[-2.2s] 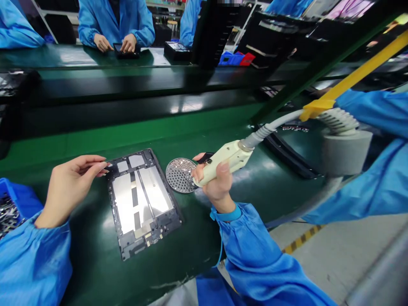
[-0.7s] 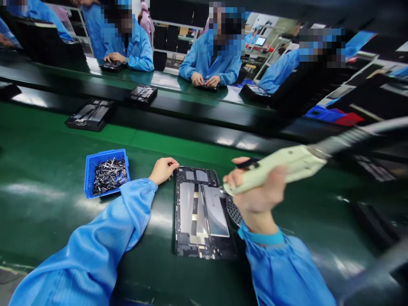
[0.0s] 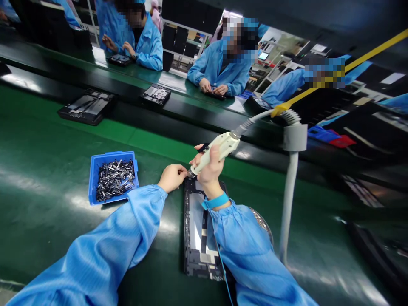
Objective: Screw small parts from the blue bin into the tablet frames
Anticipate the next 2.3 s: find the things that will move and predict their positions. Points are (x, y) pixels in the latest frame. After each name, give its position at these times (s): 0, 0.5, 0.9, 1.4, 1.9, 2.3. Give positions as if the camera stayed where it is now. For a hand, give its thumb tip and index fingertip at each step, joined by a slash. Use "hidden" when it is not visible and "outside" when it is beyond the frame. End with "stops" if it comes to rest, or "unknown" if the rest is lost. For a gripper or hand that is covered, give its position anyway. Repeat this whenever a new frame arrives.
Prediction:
cream electric screwdriver: (215, 152) (215, 152) (327, 191) (353, 229) (338, 226) (326, 220)
black tablet frame with silver panel: (201, 228) (199, 227) (206, 224) (209, 226) (192, 150) (190, 133)
left hand: (185, 174)/(188, 176) (185, 173)/(187, 176) (185, 169)/(188, 173) (202, 216)/(204, 208) (187, 171)/(197, 162) (191, 161)/(193, 161)
right hand: (214, 143)/(197, 150) (214, 143)/(197, 151) (345, 190)/(285, 173) (339, 215)/(322, 215) (322, 212)/(306, 209) (306, 208)/(297, 209)

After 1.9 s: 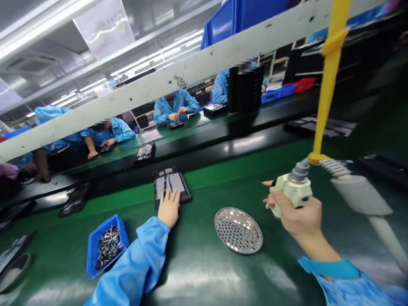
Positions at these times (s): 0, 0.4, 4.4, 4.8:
black tablet frame with silver panel: (170, 186) (161, 175) (109, 192) (109, 192)
left hand: (175, 206)/(181, 193) (175, 195)/(178, 194) (202, 223)/(197, 225) (202, 223)/(197, 225)

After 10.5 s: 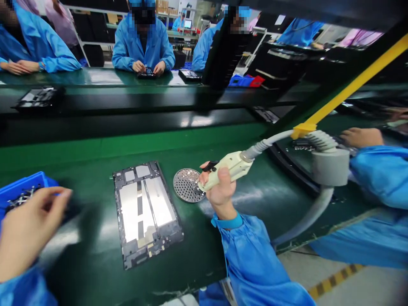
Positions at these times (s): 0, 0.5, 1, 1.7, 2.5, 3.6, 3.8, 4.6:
cream electric screwdriver: (226, 170) (226, 169) (235, 172) (156, 252) (211, 278) (224, 177) (226, 178) (224, 186)
small black and silver part: hidden hidden hidden (49, 189) (160, 209) (133, 188) (132, 185) (121, 173)
right hand: (222, 166)/(205, 167) (222, 166)/(204, 167) (235, 171)/(210, 170) (162, 272)/(142, 239) (243, 303)/(168, 239) (222, 177)/(201, 175) (223, 179)/(201, 175) (236, 184)/(202, 177)

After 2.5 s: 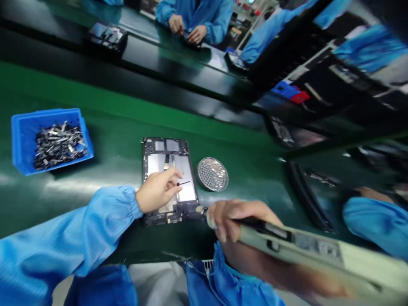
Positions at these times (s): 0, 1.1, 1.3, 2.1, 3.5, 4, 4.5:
cream electric screwdriver: (306, 255) (273, 174) (275, 176) (277, 182) (161, 103) (203, 89) (298, 160)
black tablet frame with silver panel: (169, 174) (169, 174) (169, 174) (171, 182) (156, 184) (156, 183) (195, 185)
small black and silver part: (183, 183) (163, 155) (162, 152) (148, 137) (152, 140) hidden hidden
left hand: (181, 188)/(182, 182) (162, 155)/(155, 155) (158, 152)/(154, 150) (147, 136)/(144, 140) (147, 140)/(151, 142) (145, 138)/(148, 142) (145, 137)/(142, 135)
right hand: (353, 285)/(233, 210) (276, 174)/(242, 165) (275, 175)/(241, 165) (301, 183)/(246, 167) (152, 91)/(144, 107) (202, 80)/(169, 92) (294, 151)/(279, 154)

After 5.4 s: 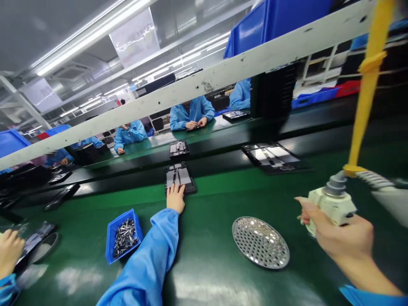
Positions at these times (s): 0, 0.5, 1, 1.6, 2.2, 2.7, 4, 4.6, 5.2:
cream electric screwdriver: (330, 208) (313, 206) (316, 210) (310, 205) (309, 204) (299, 202) (302, 201) (282, 212) (261, 202)
black tablet frame with silver panel: (179, 178) (129, 184) stops
black tablet frame with silver panel: (273, 157) (273, 157) (273, 157) (273, 157) (273, 157) (273, 157) (214, 167) (203, 243) (206, 250)
left hand: (180, 197)/(185, 187) (192, 208)/(196, 204) (194, 208)/(197, 204) (192, 205)/(195, 202) (192, 205)/(195, 202) (192, 203)/(195, 200) (198, 163)/(194, 161) (184, 253)/(175, 231) (140, 233)/(136, 235)
right hand: (297, 201)/(305, 218) (284, 205)/(295, 215) (282, 202)/(291, 209) (280, 199)/(283, 202) (280, 196)/(285, 200) (275, 197)/(279, 197) (278, 198)/(283, 199) (254, 206)/(250, 211) (239, 194)/(242, 203)

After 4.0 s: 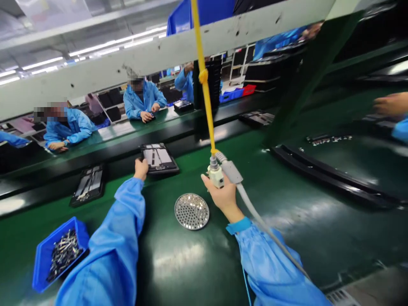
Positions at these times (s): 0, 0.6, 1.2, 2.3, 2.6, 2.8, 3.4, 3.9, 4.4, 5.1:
cream electric screwdriver: (215, 176) (197, 189) (188, 184) (174, 205) (132, 259) (138, 257) (138, 263) (188, 190) (191, 184) (190, 185)
black tablet frame with silver panel: (159, 159) (148, 231) (155, 235) stops
small black and silver part: hidden hidden hidden hidden hidden hidden (175, 228) (163, 225) (139, 206) (136, 202)
left hand: (149, 156)/(145, 155) (135, 246)/(129, 227) (88, 244)/(84, 247) (70, 238)/(76, 241) (92, 239)/(101, 238) (107, 238)/(117, 231) (171, 228)/(177, 230) (161, 227)/(163, 229) (136, 207)/(138, 207) (133, 203)/(134, 202)
right hand: (202, 177)/(206, 176) (180, 189)/(181, 193) (174, 180)/(178, 187) (166, 204)/(166, 204) (128, 269)/(132, 258) (135, 264)/(135, 255) (133, 270)/(137, 266) (181, 187)/(179, 192) (180, 181)/(180, 184) (178, 181)/(178, 185)

